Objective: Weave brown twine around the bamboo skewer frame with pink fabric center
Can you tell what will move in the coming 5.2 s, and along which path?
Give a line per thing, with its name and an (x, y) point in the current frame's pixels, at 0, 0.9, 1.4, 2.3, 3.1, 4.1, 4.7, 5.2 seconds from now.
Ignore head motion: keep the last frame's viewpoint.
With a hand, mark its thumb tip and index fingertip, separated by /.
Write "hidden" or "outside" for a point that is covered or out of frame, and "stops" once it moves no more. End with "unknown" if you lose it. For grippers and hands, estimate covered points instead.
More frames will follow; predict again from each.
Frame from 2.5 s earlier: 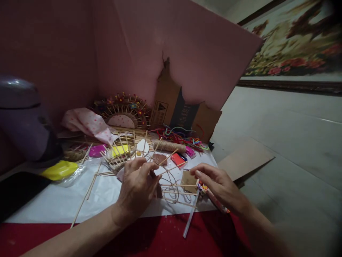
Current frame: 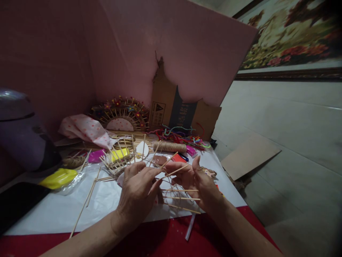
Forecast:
bamboo skewer frame with pink fabric center: (136, 171) (137, 172) (134, 167) (130, 165) stops
brown twine strand: (173, 187) (173, 186) (172, 184) (171, 174) stops
left hand: (158, 179)/(162, 171) (158, 178)/(162, 173) (151, 170)/(150, 165) (151, 168)/(155, 164) (159, 180)/(163, 162) (155, 177)/(159, 163) (157, 177)/(161, 163) (158, 177)/(160, 162)
right hand: (200, 155)/(169, 166) (199, 155)/(171, 161) (185, 164)/(176, 166) (175, 169)/(167, 175) (172, 176)/(165, 179) (172, 177)/(174, 178) (172, 178)/(173, 180) (173, 175)/(173, 176)

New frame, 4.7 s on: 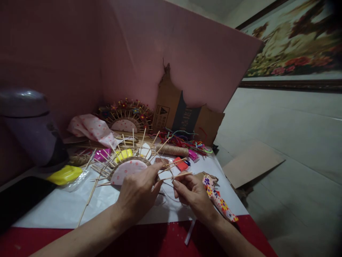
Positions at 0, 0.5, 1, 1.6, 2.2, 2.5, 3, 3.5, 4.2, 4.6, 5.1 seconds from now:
bamboo skewer frame with pink fabric center: (131, 166) (133, 166) (133, 166) (130, 168) (130, 168) (131, 169) (134, 174) (136, 182) (121, 170) (117, 164) (120, 152)
brown twine strand: (172, 180) (172, 178) (171, 179) (170, 181) (169, 180) (169, 180) (169, 187) (171, 209) (172, 190) (170, 185) (164, 178)
left hand: (160, 179)/(164, 165) (161, 179)/(164, 165) (162, 180)/(165, 166) (158, 171)/(162, 169) (155, 170)/(161, 167) (148, 165)/(152, 155) (143, 194)/(142, 198) (144, 190)/(144, 187) (140, 178)/(140, 171) (140, 172)/(139, 169) (143, 166)/(144, 164)
right hand: (174, 180)/(175, 183) (176, 178)/(176, 179) (174, 178)/(175, 179) (173, 180)/(172, 185) (172, 180)/(172, 185) (173, 180)/(172, 185) (174, 188)/(170, 192) (176, 225)/(172, 225) (178, 196)/(175, 201) (176, 191)/(172, 197) (175, 190)/(174, 194)

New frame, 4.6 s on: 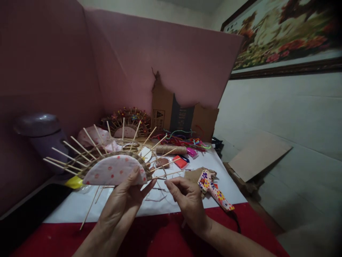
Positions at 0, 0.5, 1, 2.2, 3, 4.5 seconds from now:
bamboo skewer frame with pink fabric center: (118, 166) (121, 156) (119, 160) (121, 162) (128, 163) (127, 164)
brown twine strand: (165, 180) (160, 175) (157, 179) (166, 180) stops
left hand: (138, 171)/(136, 168) (141, 166)/(142, 164) (136, 169)/(137, 167) (136, 173)/(136, 169) (146, 178)/(146, 175) (140, 175)/(140, 170)
right hand: (169, 184)/(167, 189) (170, 184)/(170, 188) (174, 176)/(172, 178) (174, 173)/(173, 175) (170, 178)/(170, 179) (170, 174)/(170, 175)

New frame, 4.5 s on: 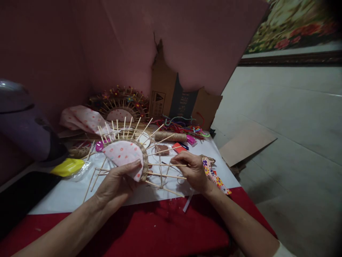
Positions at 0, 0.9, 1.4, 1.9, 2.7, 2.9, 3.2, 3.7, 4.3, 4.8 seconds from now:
bamboo skewer frame with pink fabric center: (125, 151) (131, 151) (129, 151) (126, 150) (115, 148) stops
floral hot glue gun: (213, 176) (213, 176) (213, 176) (213, 176) (213, 176) (213, 176) (208, 171) (211, 173) (215, 165) (219, 168)
left hand: (141, 164)/(141, 158) (148, 174)/(158, 170) (149, 174)/(157, 168) (148, 171)/(154, 165) (138, 164)/(143, 155) (138, 164)/(144, 157) (138, 165)/(143, 155) (138, 165)/(143, 156) (139, 166)/(145, 158) (139, 165)/(146, 159)
right hand: (173, 162)/(173, 163) (165, 165)/(165, 167) (165, 165)/(164, 167) (172, 161)/(171, 163) (180, 161)/(177, 160) (190, 152)/(185, 151) (207, 156)/(204, 161) (208, 179)/(209, 172) (212, 171)/(215, 167) (216, 174)/(219, 170)

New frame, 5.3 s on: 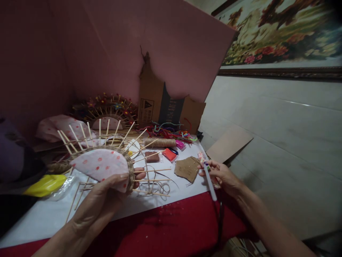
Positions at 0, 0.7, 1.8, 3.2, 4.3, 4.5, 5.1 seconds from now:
floral hot glue gun: (204, 172) (200, 177) (182, 184) (181, 185) (191, 178) (215, 168) (200, 170)
left hand: (131, 178)/(137, 169) (134, 179)/(141, 173) (133, 181)/(137, 182) (132, 181)/(138, 180) (133, 180)/(139, 177) (133, 179)/(142, 174) (127, 175)/(134, 167)

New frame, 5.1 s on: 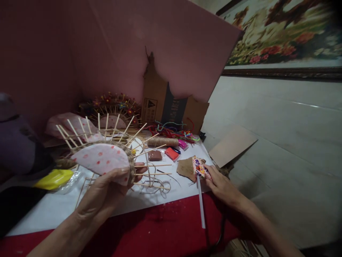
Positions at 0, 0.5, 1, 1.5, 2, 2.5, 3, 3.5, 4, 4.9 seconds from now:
bamboo skewer frame with pink fabric center: (103, 156) (106, 157) (103, 159) (105, 162) (105, 162) (105, 162) (107, 162) (107, 162) (106, 162) (105, 159)
floral hot glue gun: (202, 170) (202, 179) stops
brown twine strand: (157, 184) (157, 183) (155, 174) (157, 171) (157, 171) (157, 170) (156, 170) (157, 169) (157, 169) (159, 181)
left hand: (131, 171)/(138, 164) (134, 174)/(141, 168) (137, 172)/(146, 168) (139, 174)/(146, 171) (139, 174)/(144, 176) (138, 174)/(145, 173) (139, 171)/(148, 169) (139, 173)/(146, 172) (139, 172)/(146, 171) (133, 172)/(139, 165)
right hand: (207, 175)/(201, 165) (191, 172)/(188, 169) (159, 176)/(159, 177) (160, 174)/(160, 178) (159, 174)/(160, 177) (160, 175)/(160, 179) (159, 175)/(159, 178) (161, 174)/(161, 179) (161, 173)/(160, 177) (184, 161)/(181, 170)

